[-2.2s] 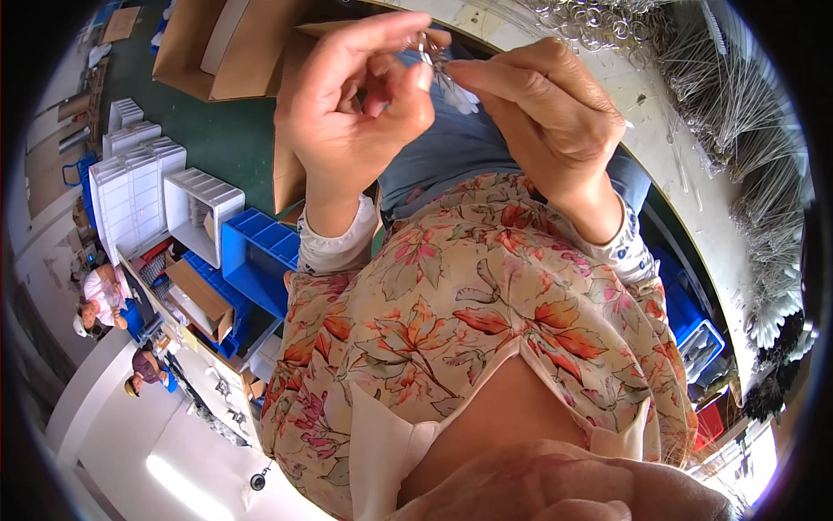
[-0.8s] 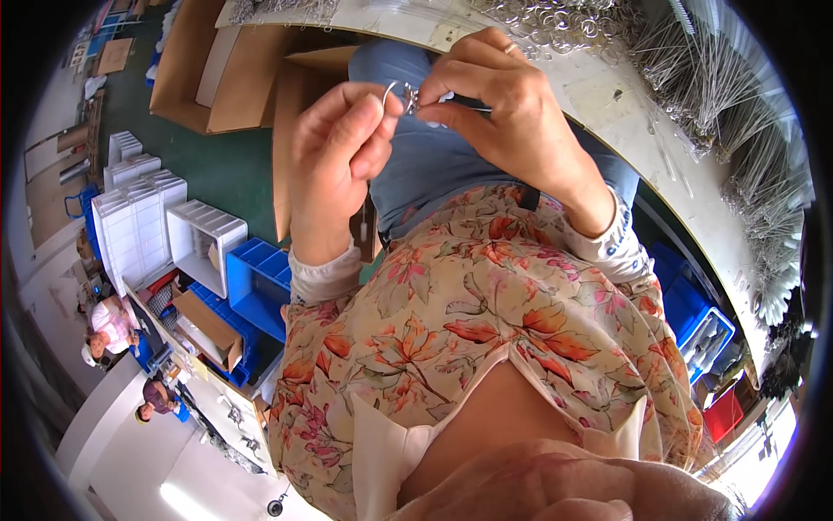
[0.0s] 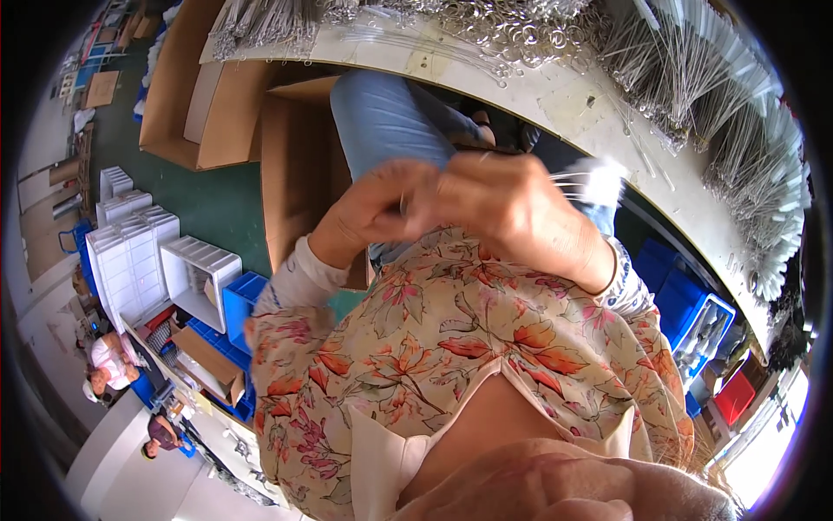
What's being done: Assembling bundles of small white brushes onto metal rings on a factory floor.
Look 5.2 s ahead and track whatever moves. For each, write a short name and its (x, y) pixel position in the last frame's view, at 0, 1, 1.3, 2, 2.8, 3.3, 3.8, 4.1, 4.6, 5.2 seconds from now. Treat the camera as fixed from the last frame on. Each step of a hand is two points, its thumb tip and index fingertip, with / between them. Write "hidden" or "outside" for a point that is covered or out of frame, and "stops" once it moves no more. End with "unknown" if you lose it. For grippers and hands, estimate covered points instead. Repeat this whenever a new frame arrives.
bundle of white brushes on a metal ring: (534, 186) (620, 190) (565, 184) (338, 139) (369, 125) (369, 125) (367, 128) (371, 128) (344, 176) (323, 225)
left hand: (425, 188)/(430, 210) (536, 141)/(533, 135) (503, 80)/(506, 71) (367, 160)/(404, 152) (391, 143)/(397, 136) (384, 139)/(388, 139) (377, 145)/(385, 139) (394, 146)/(396, 134) (379, 180)/(384, 167) (337, 216)/(333, 216)
right hand: (453, 220)/(435, 209) (647, 152)/(619, 158) (689, 166)/(652, 214) (387, 134)/(375, 123) (392, 120)/(373, 109) (394, 110)/(386, 107) (401, 105)/(387, 110) (393, 111)/(384, 114) (341, 160)/(342, 160) (379, 140)/(370, 136)

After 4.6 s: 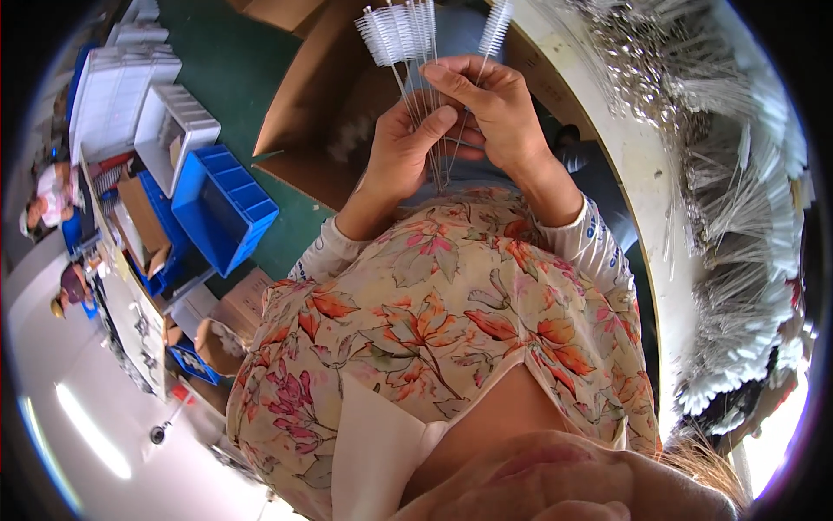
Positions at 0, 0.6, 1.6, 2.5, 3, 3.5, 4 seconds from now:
bundle of white brushes on a metal ring: (423, 89) (326, 128) hidden hidden hidden hidden hidden
bundle of white brushes on a metal ring: hidden hidden hidden hidden (537, 21) (515, 34) (513, 31)
left hand: (454, 115)/(463, 105) (345, 127)/(340, 124) outside unknown
right hand: (436, 71)/(431, 73) (467, 79)/(457, 70) (648, 36)/(630, 14) outside (532, 33)/(509, 24) (505, 52)/(500, 39) (512, 49)/(509, 40)

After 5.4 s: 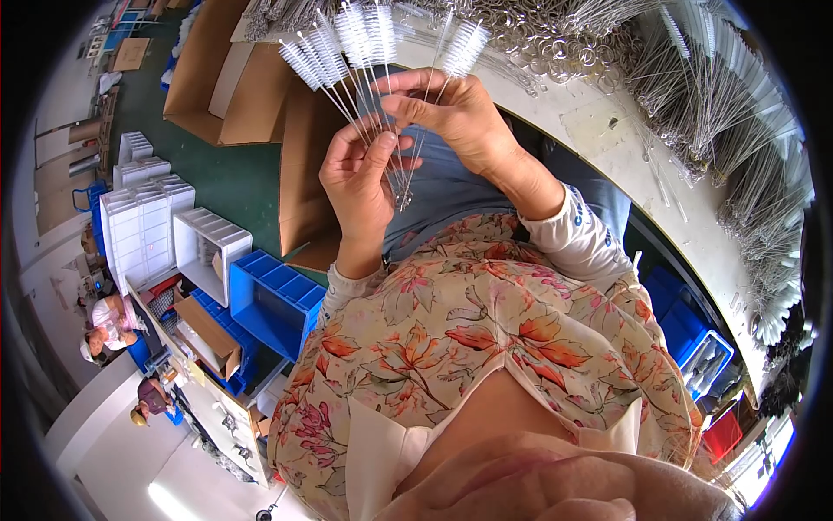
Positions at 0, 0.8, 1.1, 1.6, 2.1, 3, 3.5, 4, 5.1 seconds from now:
bundle of white brushes on a metal ring: (384, 98) (392, 149) (392, 189) (375, 189) (278, 132) (357, 165) (381, 172) (374, 168) (397, 157)
single thin wire brush with loop end: hidden hidden hidden hidden hidden hidden (395, 114) (423, 117) (444, 144)
left hand: (386, 134)/(381, 116) (390, 181)/(392, 185) (372, 181)/(381, 172) (363, 171)/(360, 159) (202, 158)/(208, 153) (307, 164)/(307, 164) (330, 157)/(332, 157) (342, 136)/(337, 123) (356, 156)/(361, 157)
right hand: (393, 106)/(381, 96) (382, 101)/(363, 108) (360, 76)/(336, 90) (310, 135)/(292, 138) (571, 106)/(573, 97) (498, 110)/(478, 88) (366, 170)/(361, 164) (380, 150)/(377, 135) (391, 139)/(387, 136)

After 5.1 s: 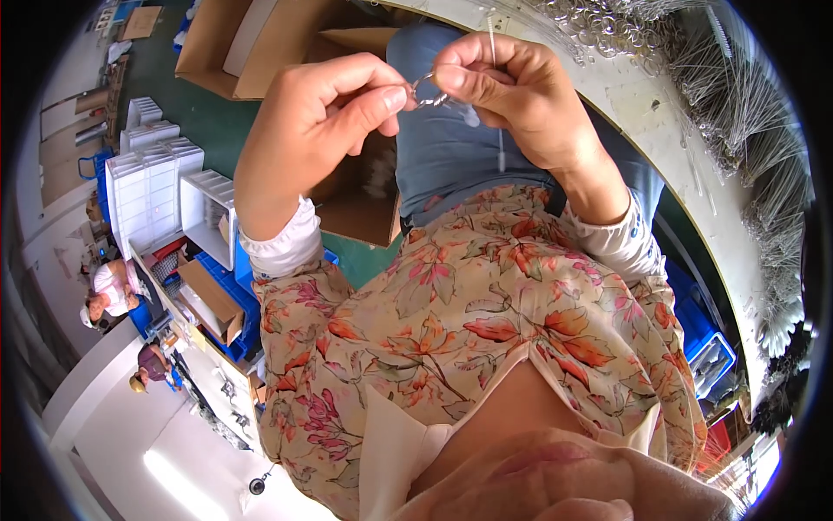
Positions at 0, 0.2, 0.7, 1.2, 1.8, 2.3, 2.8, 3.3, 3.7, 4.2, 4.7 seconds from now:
bundle of white brushes on a metal ring: (442, 102) (432, 92) (433, 95) (440, 116) (426, 79) (450, 88) (445, 98) (461, 92) (485, 83) (443, 74) (445, 86)
single thin wire brush with loop end: (497, 91) (484, 89) (465, 33) (506, 79) (453, 66) hidden hidden hidden hidden hidden hidden
left hand: (396, 96)/(399, 100) (400, 75)/(414, 80) (383, 63)/(388, 57) (400, 59)/(410, 45) (365, 36)/(373, 24) (386, 35)/(400, 24) (380, 34)/(399, 23) (415, 38)/(423, 24) (456, 65)/(446, 48) (399, 47)/(418, 41) (398, 85)/(415, 94)
right hand: (440, 79)/(432, 78) (441, 86)/(430, 81) (453, 59)/(435, 40) (433, 110)/(430, 89) (442, 78)/(420, 34) (443, 62)/(452, 27) (477, 80)/(453, 64) (476, 93)/(460, 67) (485, 43)/(483, 51) (450, 79)/(457, 59) (427, 114)/(443, 80)

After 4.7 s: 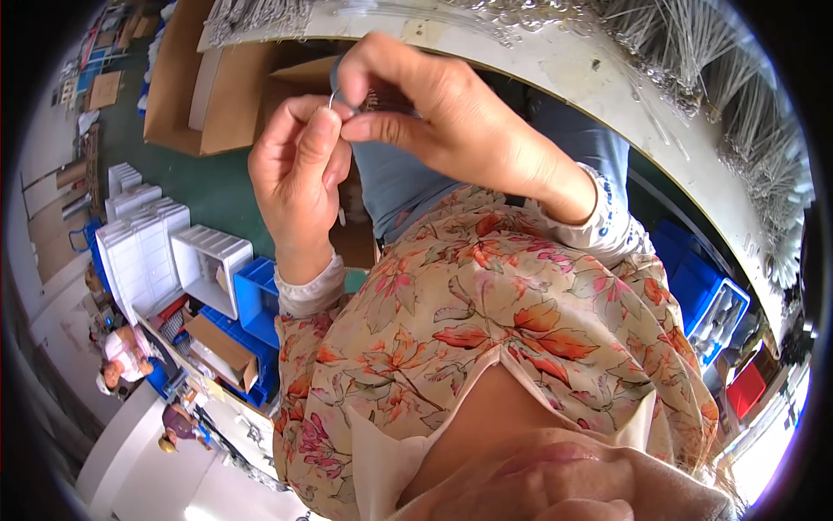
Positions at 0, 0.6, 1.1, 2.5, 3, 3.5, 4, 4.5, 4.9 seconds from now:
bundle of white brushes on a metal ring: (364, 104) (583, 149) (575, 141) hidden hidden hidden hidden hidden hidden
bundle of white brushes on a metal ring: hidden hidden hidden hidden hidden outside hidden (382, 33) (362, 54)
left hand: (321, 115)/(341, 118) (441, 109)/(453, 121) (505, 19)/(512, 1) (366, 195)/(363, 194) outside outside outside (379, 83)/(397, 69) (355, 95)/(372, 83)
right hand: (352, 135)/(359, 100) (492, 126)/(481, 111) (680, 113)/(625, 114) (425, 107)/(415, 114) (454, 85)/(442, 91) outside outside (376, 32)/(356, 39) (370, 61)/(352, 49)

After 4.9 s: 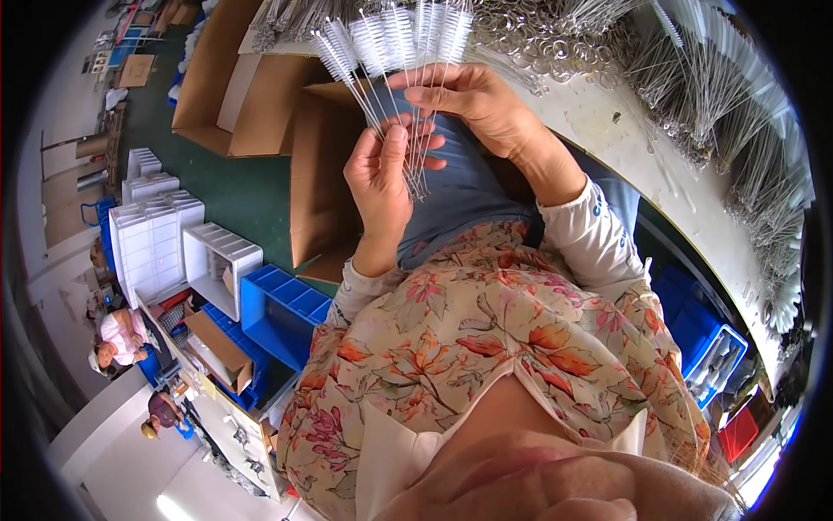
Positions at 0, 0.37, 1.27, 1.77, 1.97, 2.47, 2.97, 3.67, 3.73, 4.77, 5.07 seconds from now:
bundle of white brushes on a metal ring: (404, 89) (399, 89) (409, 156) (289, 147) (302, 143) (229, 169) (323, 183) (412, 200) (398, 197) (416, 161) (424, 161)
single thin wire brush with loop end: hidden hidden hidden hidden hidden hidden hidden (408, 130) (412, 131) (462, 131) (466, 128)
left hand: (393, 127)/(409, 117) (410, 131)/(410, 118) (375, 166)/(401, 163) (222, 168)/(237, 152) (256, 174)/(261, 173) (182, 191)/(187, 190) (254, 165)/(260, 156) (353, 142)/(361, 153) (356, 145)/(363, 153) (378, 140)/(379, 129) (388, 140)/(388, 126)
right hand: (412, 97)/(394, 82) (418, 102)/(412, 89) (409, 158)/(394, 146) (416, 212)/(385, 201) (566, 122)/(561, 108) (629, 110)/(632, 114) (667, 128)/(669, 124) (377, 176)/(371, 160) (381, 179)/(376, 165) (411, 153)/(403, 139) (417, 160)/(408, 148)

